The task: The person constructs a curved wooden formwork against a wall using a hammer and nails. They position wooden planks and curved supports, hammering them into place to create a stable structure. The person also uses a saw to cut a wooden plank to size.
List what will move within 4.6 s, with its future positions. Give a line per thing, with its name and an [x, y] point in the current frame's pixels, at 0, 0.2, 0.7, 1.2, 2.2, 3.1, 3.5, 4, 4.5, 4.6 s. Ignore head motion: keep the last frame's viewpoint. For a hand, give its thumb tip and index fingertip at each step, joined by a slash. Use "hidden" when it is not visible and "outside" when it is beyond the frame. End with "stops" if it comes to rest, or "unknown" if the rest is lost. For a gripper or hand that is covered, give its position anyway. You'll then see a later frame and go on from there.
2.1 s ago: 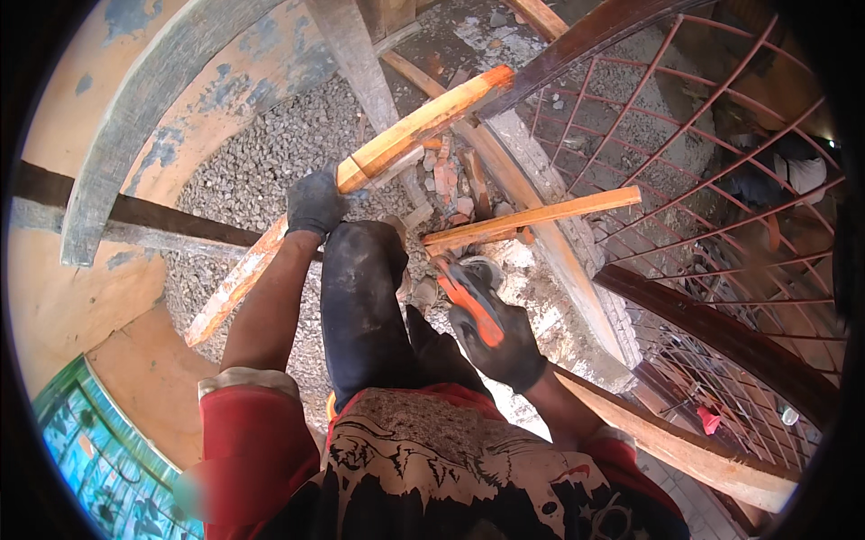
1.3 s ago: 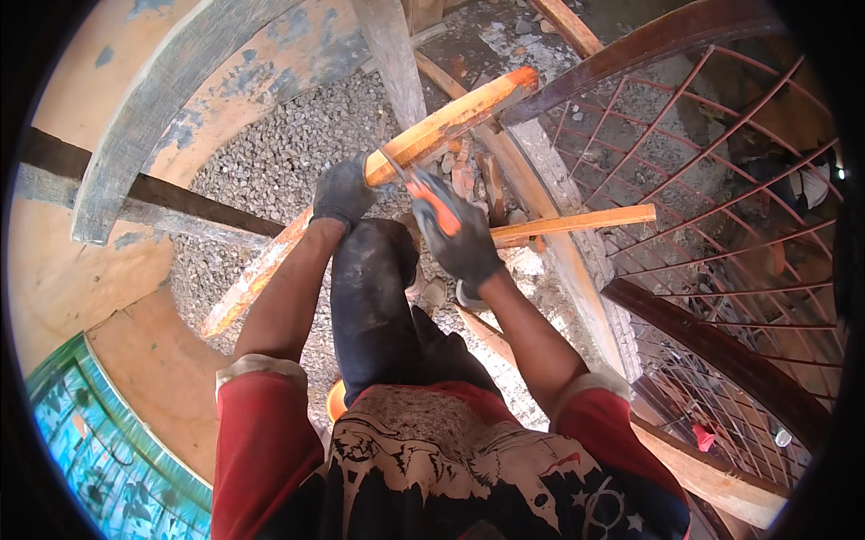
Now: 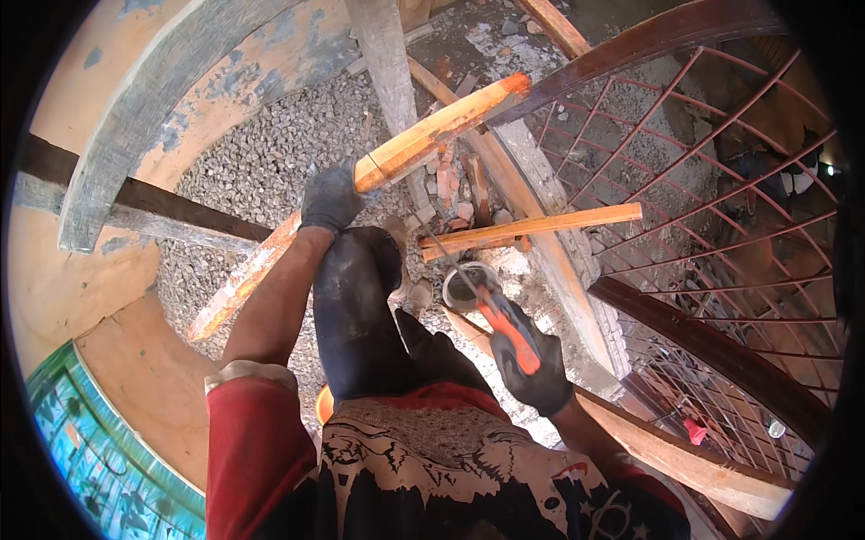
orange wooden plank: [358, 177] [351, 172] [380, 186] [386, 160] [391, 158] [390, 147] [350, 180] [360, 177] [327, 236] [305, 246]
hand saw with orange handle: [462, 273] [451, 232] [471, 265] [493, 240] [464, 187] [514, 260] [485, 212] [480, 215] [514, 319] [508, 328]
left hand: [372, 188]/[354, 172] [359, 184]/[346, 170] [406, 194]/[393, 168] [415, 159]/[400, 132] [413, 172]/[393, 158] [400, 155]/[383, 149] [398, 151]/[380, 146] [400, 154]/[382, 150] [367, 181]/[358, 173] [312, 191]/[306, 179]
right hand: [495, 341]/[488, 310] [475, 270]/[474, 234] [504, 342]/[501, 320] [516, 305]/[517, 282] [492, 260]/[496, 239] [529, 311]/[540, 286] [493, 252]/[495, 227] [478, 259]/[495, 235] [518, 338]/[518, 326] [513, 330]/[508, 325]

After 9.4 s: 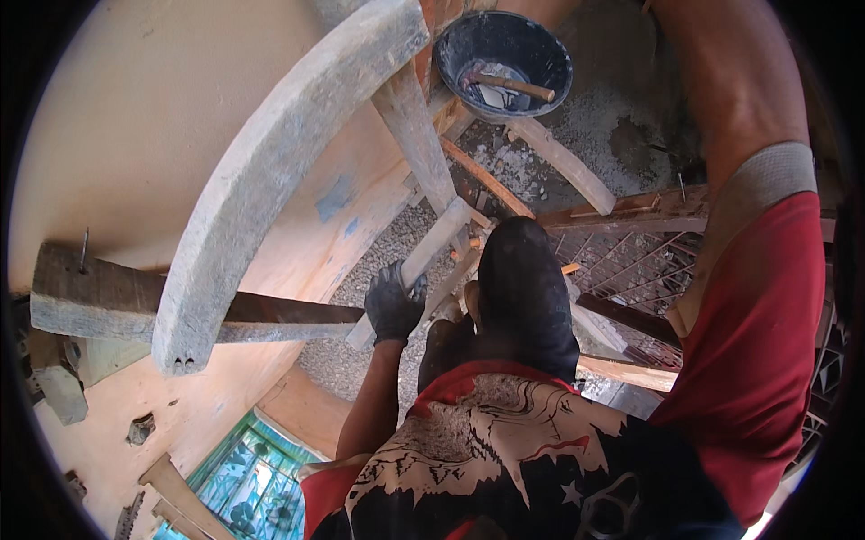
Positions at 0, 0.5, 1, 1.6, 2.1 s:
left hand: [420, 282]/[400, 266] [410, 273]/[394, 254] [415, 37]/outside unknown

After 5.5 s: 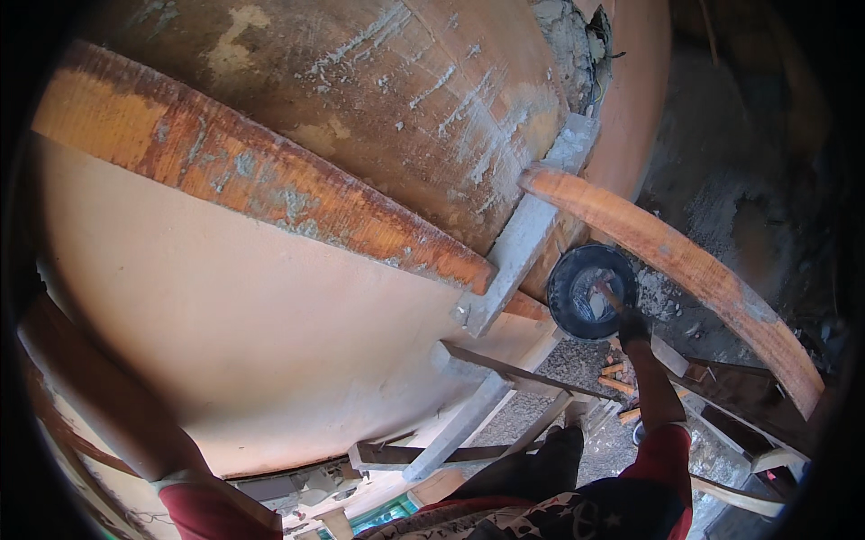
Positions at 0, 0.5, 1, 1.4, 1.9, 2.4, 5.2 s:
orange wooden plank: [264, 182] [189, 142] [150, 144] [141, 140] [152, 136] [169, 152] [255, 193]
claw hammer with wooden handle: [610, 297] [622, 374] [498, 184] outside [368, 135] [361, 158] [545, 277]
right hand: [625, 313]/[624, 312] [614, 408]/[621, 400] [439, 324]/[441, 290] [377, 253]/[375, 209] [359, 277]/[362, 226] [371, 296]/[368, 257] [476, 311]/[489, 283]

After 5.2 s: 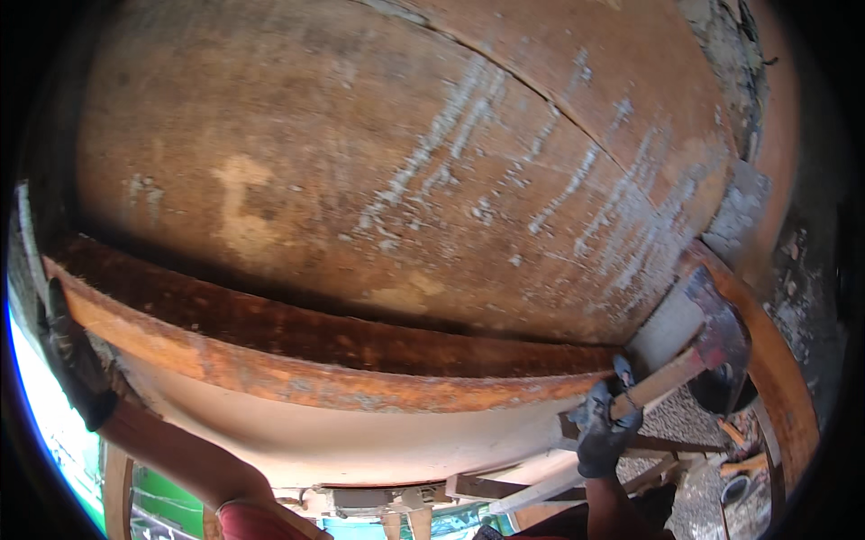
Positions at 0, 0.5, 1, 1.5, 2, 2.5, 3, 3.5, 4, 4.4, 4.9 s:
orange wooden plank: [331, 362] [285, 378] [286, 384] [260, 306] [442, 149] [496, 154] [455, 161] [496, 188] [440, 197] [448, 186] [440, 202]
claw hammer with wooden handle: [676, 371] [671, 381] [672, 376] [649, 407] [629, 356] [660, 357] [630, 356] [665, 403] [612, 337] [617, 351] [609, 363]
left hand: [46, 272]/[27, 248] [55, 313]/[59, 279] [54, 309]/[63, 278] [72, 270]/[62, 229] [48, 250]/[69, 213] [33, 290]/[42, 258] [32, 304]/[36, 269] [30, 303]/[41, 274] unknown
right hand: [595, 401]/[618, 365] [586, 403]/[605, 369] [585, 404]/[603, 367] [549, 404]/[564, 375] [524, 396]/[570, 335] [542, 397]/[604, 333] [537, 390]/[597, 320] [568, 440]/[631, 406] [541, 397]/[581, 358] [543, 398]/[582, 359] [533, 406]/[568, 370]

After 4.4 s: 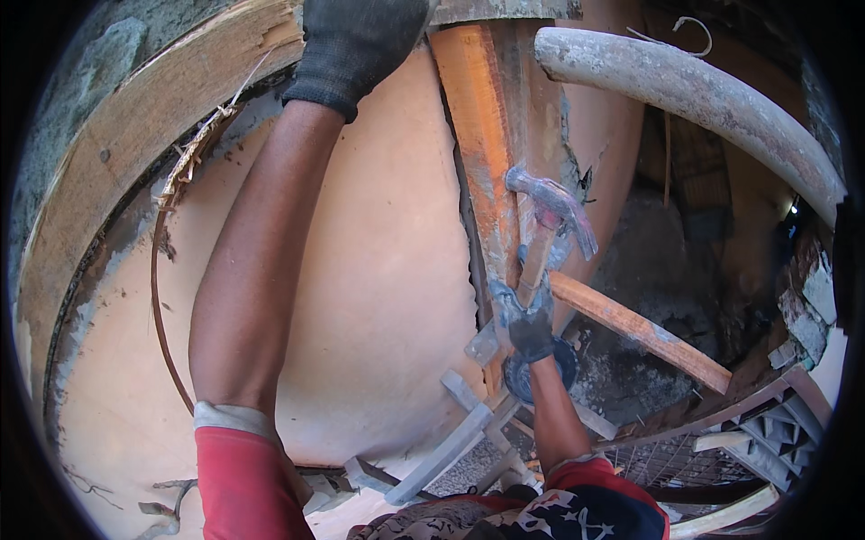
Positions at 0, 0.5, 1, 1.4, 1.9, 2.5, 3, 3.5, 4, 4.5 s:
orange wooden plank: [489, 182] [491, 185] [489, 187] [486, 187] [475, 181] [480, 183] [480, 190] [485, 223] [487, 199] [475, 199]
claw hammer with wooden handle: [539, 250] [541, 248] [533, 239] [527, 240] [527, 238] [528, 238] [534, 233] [561, 358] [510, 391] [516, 384]
left hand: outside outside [456, 33]/outside [461, 23]/outside outside outside [497, 218]/[522, 165] [468, 211]/[496, 164] [484, 187]/[508, 164] [471, 198]/[496, 176]
right hand: [499, 289]/[518, 265] [500, 286]/[516, 266] [499, 282]/[513, 261] [494, 285]/[507, 265] [493, 283]/[503, 264] [495, 281]/[505, 264] [489, 282]/[502, 259] [532, 396]/[530, 386] [515, 416]/[502, 408] [522, 408]/[506, 406]

